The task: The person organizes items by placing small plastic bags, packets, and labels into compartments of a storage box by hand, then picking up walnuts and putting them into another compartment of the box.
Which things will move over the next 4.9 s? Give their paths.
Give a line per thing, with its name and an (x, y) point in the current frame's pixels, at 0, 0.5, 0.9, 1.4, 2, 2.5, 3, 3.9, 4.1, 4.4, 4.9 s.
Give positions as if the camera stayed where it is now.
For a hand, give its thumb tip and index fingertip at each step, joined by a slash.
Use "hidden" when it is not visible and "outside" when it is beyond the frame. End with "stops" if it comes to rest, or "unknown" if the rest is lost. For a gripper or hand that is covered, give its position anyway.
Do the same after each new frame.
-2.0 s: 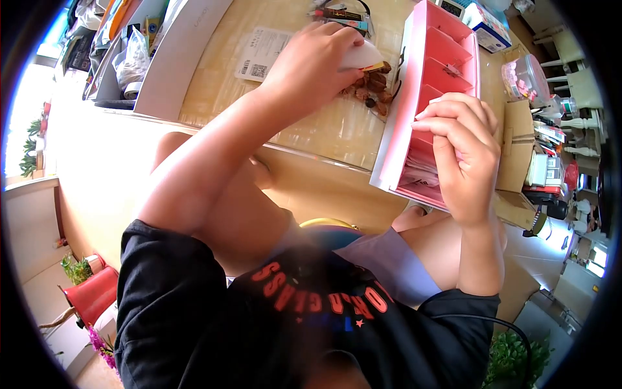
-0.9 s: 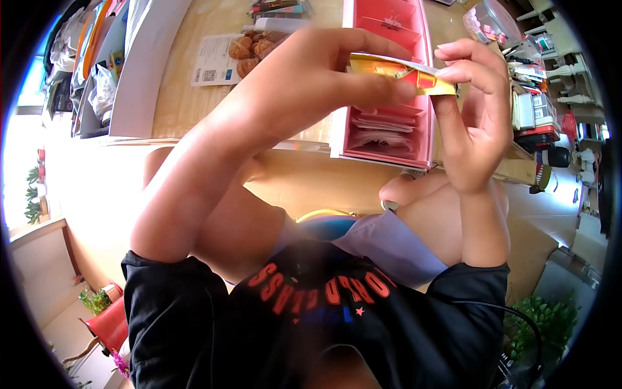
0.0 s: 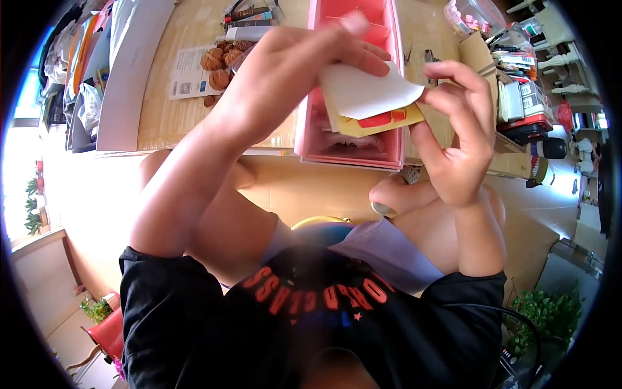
yellow paper charm with white back: (374, 97) (379, 97) (374, 110) (361, 114) (337, 111) (337, 111) hidden hidden hidden hidden hidden
small clear plastic case: hidden (252, 58) (252, 58) (252, 58) (263, 48) (259, 44) (353, 94) (411, 120) (411, 128) (399, 139) (381, 140)
left hand: (367, 52)/(373, 65) (365, 98)/(371, 75) (358, 111)/(367, 98) (341, 111)/(344, 106) (269, 63)/(261, 38) (253, 58)/(252, 43) (326, 115)/(339, 87) (336, 130)/(361, 100) (336, 129)/(363, 97) (338, 150)/(360, 102) (336, 131)/(357, 109)
right hand: (421, 113)/(423, 91) (393, 113)/(393, 98) (392, 116)/(392, 103) (384, 116)/(384, 108) (363, 97)/(368, 92) (367, 84)/(368, 77) (380, 104)/(368, 72) (446, 128)/(434, 102) (443, 134)/(432, 108) (426, 144)/(415, 121) (402, 148)/(393, 130)

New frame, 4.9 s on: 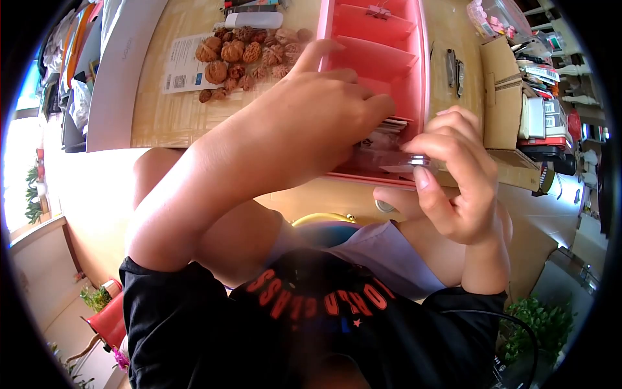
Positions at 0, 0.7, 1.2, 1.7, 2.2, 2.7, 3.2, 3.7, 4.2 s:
small clear plastic case: (403, 162) (408, 140) (376, 133) (372, 129) (371, 129) (377, 127) stops
left hand: (349, 139)/(375, 117) (344, 129)/(353, 119) (343, 115)/(350, 110) (338, 128)/(355, 107) (344, 128)/(366, 106) (336, 124)/(349, 95) (332, 124)/(341, 106) (334, 121)/(343, 104) (336, 119)/(344, 100)
right hand: (424, 170)/(417, 151) (436, 142)/(431, 123) (392, 153)/(395, 149) (401, 148)/(413, 150) (401, 144)/(406, 139) (407, 136)/(393, 93) (401, 140)/(387, 92) (396, 142)/(379, 95) (407, 142)/(380, 94)

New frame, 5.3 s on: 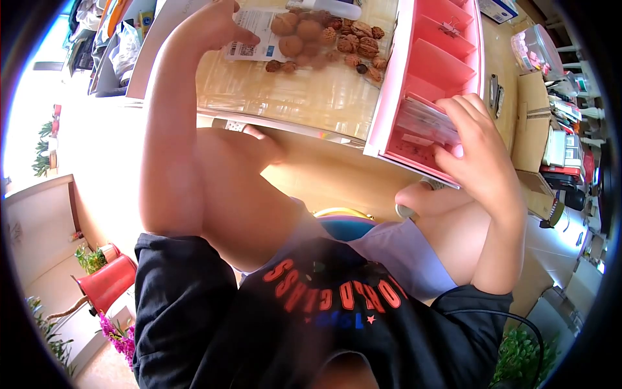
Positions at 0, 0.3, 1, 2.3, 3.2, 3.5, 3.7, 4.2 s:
small clear plastic case: (426, 123) (428, 123) hidden hidden hidden (452, 118) (449, 123) (436, 135)
Kingston USB drive package: (255, 35) (246, 16) (435, 87) (482, 130) (448, 140) (450, 141) (445, 148) (459, 159)
left hand: (252, 39)/(234, 13) (233, 4)/outside (393, 46)/(418, 61) (446, 140)/(462, 96) (420, 135)/(438, 111) (421, 123)/(434, 110) (414, 125)/(431, 123) (427, 134)/(432, 126)
right hand: (447, 145)/(442, 107) (448, 144)/(442, 111) (442, 144)/(443, 119) (435, 145)/(445, 90) (459, 146)/(450, 114) (461, 140)/(446, 105) (448, 131)/(444, 109) (462, 124)/(452, 107)

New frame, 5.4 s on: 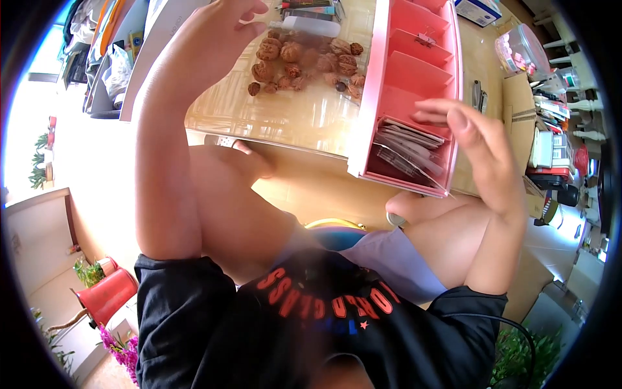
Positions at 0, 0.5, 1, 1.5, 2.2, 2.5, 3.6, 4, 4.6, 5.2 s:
rough knobbly walnut: (263, 71) (263, 71) (263, 67) (263, 63) (270, 85) (287, 93) (260, 46) (294, 42) (277, 42) (305, 20)
small brown walnut: (254, 88) (254, 88) (254, 88) (254, 88) (254, 88) (254, 88) (254, 88) (254, 88) (248, 45) (216, 30)
left hand: (262, 24)/(262, 10) (257, 71)/(255, 47) (252, 72)/(255, 56) (268, 74)/(260, 63) (286, 91)/(264, 57) (296, 112)/(265, 59) (251, 65)/(247, 20) (248, 65)/(255, 55) (256, 61)/(260, 33) (222, 38)/(259, 23)
right hand: (455, 111)/(425, 107) (460, 102)/(433, 96) (466, 57)/(418, 72) (265, 126)/(265, 101) (282, 66)/(285, 55) (277, 60)/(295, 68) (277, 45)/(279, 24) (296, 48)/(300, 25) (273, 54)/(281, 23) (292, 40)/outside

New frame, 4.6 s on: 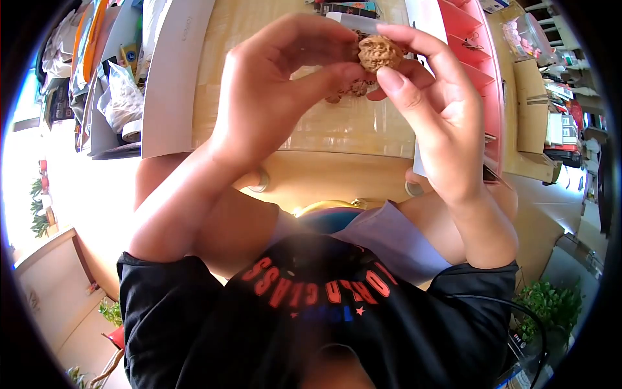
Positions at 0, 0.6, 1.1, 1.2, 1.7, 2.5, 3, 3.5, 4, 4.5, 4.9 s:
rough knobbly walnut: (379, 53) (428, 41) (407, 38) (397, 43) (387, 46) (409, 55) (438, 45) (489, 63) (521, 95) (483, 107) (482, 105)
large ridged walnut: (320, 42) (320, 42) (320, 42) (320, 42) (318, 43) (346, 24) (366, 42) (416, 56) (470, 83) (456, 92) (456, 91)
small brown walnut: (354, 54) (371, 42) (305, 77) (308, 84) (330, 95) stops
left hand: (353, 73)/(351, 38) (338, 44)/(370, 31) (312, 85)/(312, 70) (314, 92)/(312, 78) (314, 57)/(329, 19) (333, 26)/outside (328, 42)/(361, 8) (397, 70)/(413, 22) (471, 111)/(483, 60) (452, 108)/(477, 79) (448, 100)/(474, 81)
right hand: (390, 71)/(382, 32) (431, 67)/(440, 17) (412, 62)/(410, 18) (403, 63)/(398, 23) (390, 63)/(384, 35) (397, 68)/(414, 38) (437, 62)/(438, 19) (511, 94)/(486, 33) (525, 111)/(523, 77) (495, 120)/(490, 105) (495, 115)/(486, 92)

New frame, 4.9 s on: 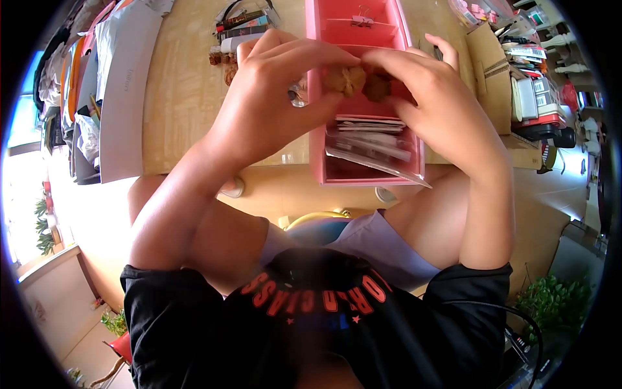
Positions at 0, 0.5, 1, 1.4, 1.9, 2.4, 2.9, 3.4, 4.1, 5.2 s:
rough knobbly walnut: (377, 86) (372, 111) (366, 114) (364, 115) (360, 116) (356, 119) (370, 116) (362, 115) (359, 117) hidden
large ridged walnut: (344, 80) (345, 105) (347, 115) (342, 113) (340, 117) (334, 117) (335, 119) (336, 121) (334, 116) hidden
left hand: (317, 93)/(344, 60) (339, 114)/(350, 95) (346, 114)/(359, 102) (335, 110)/(348, 102) (333, 102)/(339, 92) (332, 113)/(327, 102) (314, 114)/(318, 108) (320, 115)/(317, 111) (320, 107)/(324, 97) (236, 90)/(226, 70)
right hand: (403, 94)/(377, 68) (389, 116)/(380, 103) (382, 115)/(370, 105) (382, 108)/(375, 103) (388, 103)/(382, 110) (375, 117)/(369, 111) (384, 110)/(378, 110) (385, 111)/(378, 118) (380, 102)/(374, 96) (302, 74)/(303, 66)

